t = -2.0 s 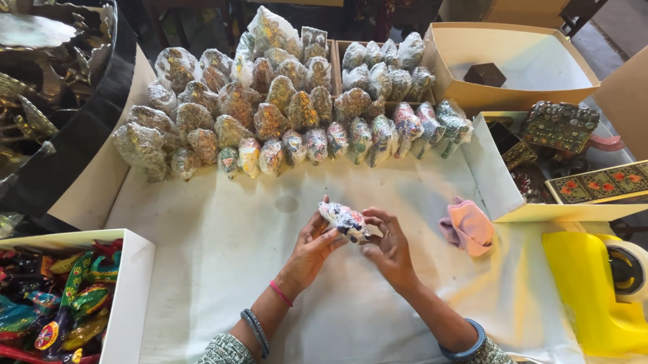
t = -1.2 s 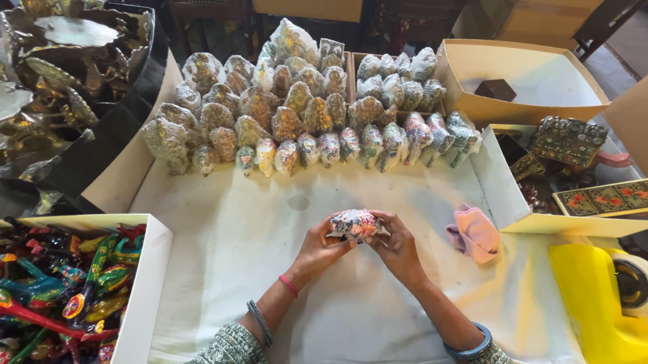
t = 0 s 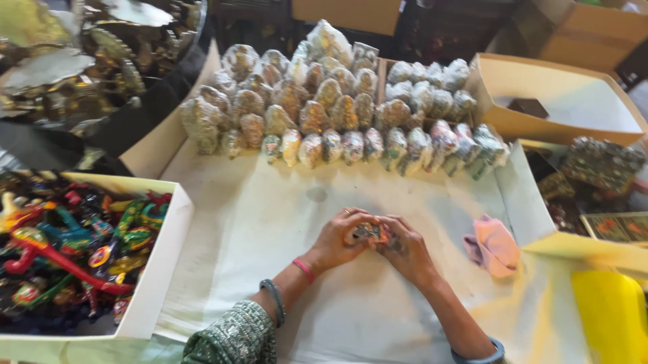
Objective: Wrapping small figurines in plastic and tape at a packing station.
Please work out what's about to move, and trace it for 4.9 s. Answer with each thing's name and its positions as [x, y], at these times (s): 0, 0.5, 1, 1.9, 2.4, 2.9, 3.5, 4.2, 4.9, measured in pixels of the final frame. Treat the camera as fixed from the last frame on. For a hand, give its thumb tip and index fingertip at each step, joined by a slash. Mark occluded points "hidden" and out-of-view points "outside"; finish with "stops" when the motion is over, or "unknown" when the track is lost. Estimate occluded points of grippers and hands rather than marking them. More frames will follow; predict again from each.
plastic-wrapped dark blue and pink elephant figurine: [373, 234] [371, 226] [248, 168] [223, 158] [244, 153] [249, 153] [242, 156] [216, 165] [209, 170]
small plastic-wrapped greenish figurine: [232, 144] [232, 144] [232, 144] [232, 144] [232, 144] [232, 144] [232, 144] [232, 144] [217, 143]
left hand: [372, 241]/[375, 220] [367, 238]/[367, 212] [261, 168]/[243, 165] [228, 156]/[211, 162] [250, 155]/[235, 155] [259, 163]/[235, 149] [252, 156]/[231, 153] [226, 166]/[203, 162] [217, 169]/[194, 168]
right hand: [372, 245]/[377, 219] [369, 241]/[380, 204] [347, 221]/[354, 184] [353, 220]/[352, 195] [353, 219]/[352, 198] [353, 221]/[352, 198] [354, 220]/[353, 199] [354, 219]/[352, 197] [230, 153]/[210, 129]

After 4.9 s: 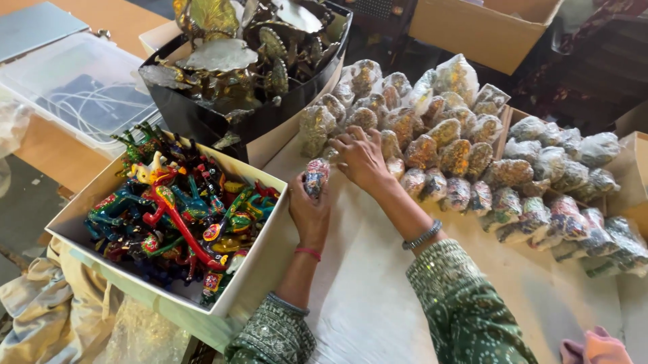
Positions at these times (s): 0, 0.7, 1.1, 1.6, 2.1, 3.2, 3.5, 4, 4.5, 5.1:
plastic-wrapped dark blue and pink elephant figurine: [316, 177] [322, 175] [331, 162] [335, 162] [343, 165] stops
pink cloth: [597, 350] [597, 350] [597, 350] [597, 350] [597, 350] outside [563, 339] [406, 303] [481, 281] [490, 282]
small plastic-wrapped greenish figurine: [331, 155] [352, 180] [352, 179] [351, 180] [362, 178] stops
left hand: [326, 181]/[306, 173] [333, 177]/[312, 170] [337, 170]/[321, 157] [338, 173]/[325, 155] [320, 181]/[314, 167] [320, 316]/[321, 280] [268, 293]/[259, 260] [274, 289]/[264, 260] [179, 245]/[176, 224] [204, 240]/[203, 219]
right hand: [339, 167]/[330, 140] [360, 184]/[345, 169] [362, 182]/[346, 168] [362, 185]/[346, 169] [394, 207]/[392, 187] outside [551, 349]/[543, 330] [408, 311]/[397, 306] [482, 292]/[487, 274] [486, 290]/[491, 273]

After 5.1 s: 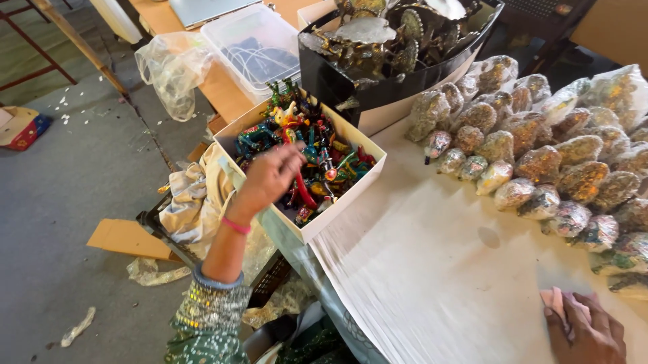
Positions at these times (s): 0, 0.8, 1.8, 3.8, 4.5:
dark painted figurine with orange saddle: hidden hidden [250, 142] [283, 201] [283, 201]
left hand: [303, 161]/[306, 146] [300, 131]/[299, 116] [258, 158]/[248, 132] [286, 112]/[275, 92] [274, 130]/[281, 100]
right hand: [550, 312]/[564, 298] [554, 312]/[567, 296] [553, 310]/[567, 295] [586, 317]/[601, 304] [553, 321]/[567, 306]

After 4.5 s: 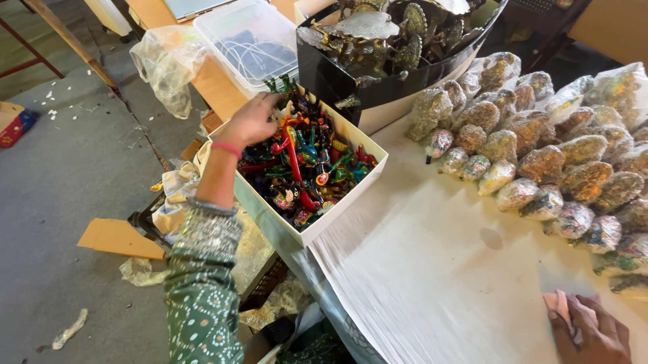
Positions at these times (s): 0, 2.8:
dark painted figurine with orange saddle: [282, 199] [287, 151]
left hand: [273, 125]/[280, 95] [299, 159]/[294, 143]

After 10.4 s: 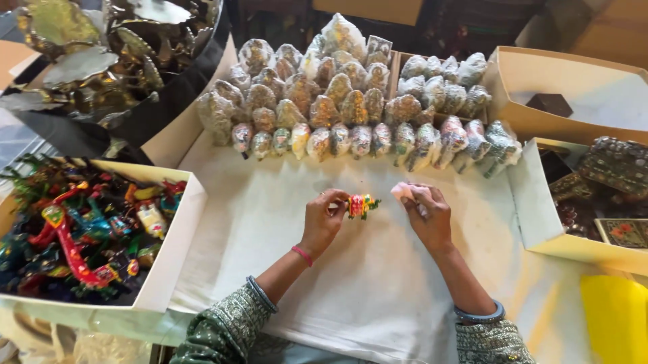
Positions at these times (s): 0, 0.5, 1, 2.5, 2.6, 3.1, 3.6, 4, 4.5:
pink cloth: [409, 193] [396, 193] [370, 192] [394, 212] [397, 215] [394, 216] [369, 227] [394, 209] [384, 213]
green elephant figurine with red and yellow saddle: [361, 205] [365, 210] [362, 212] [371, 211] [373, 215] [353, 212] [359, 236] [368, 216] [364, 217]
left hand: [346, 203]/[348, 197] [364, 220]/[364, 193] [366, 224]/[354, 174] [369, 222]/[369, 194] [371, 225]/[372, 196] [344, 196]/[362, 193] [359, 208]/[381, 223] [360, 208]/[375, 204] [349, 201]/[371, 198]
right hand: [405, 198]/[406, 186] [393, 199]/[394, 190] [370, 195]/[373, 197] [388, 216]/[388, 194] [387, 218]/[388, 200] [387, 219]/[392, 206] [367, 228]/[367, 211] [394, 208]/[393, 202] [388, 215]/[385, 201]

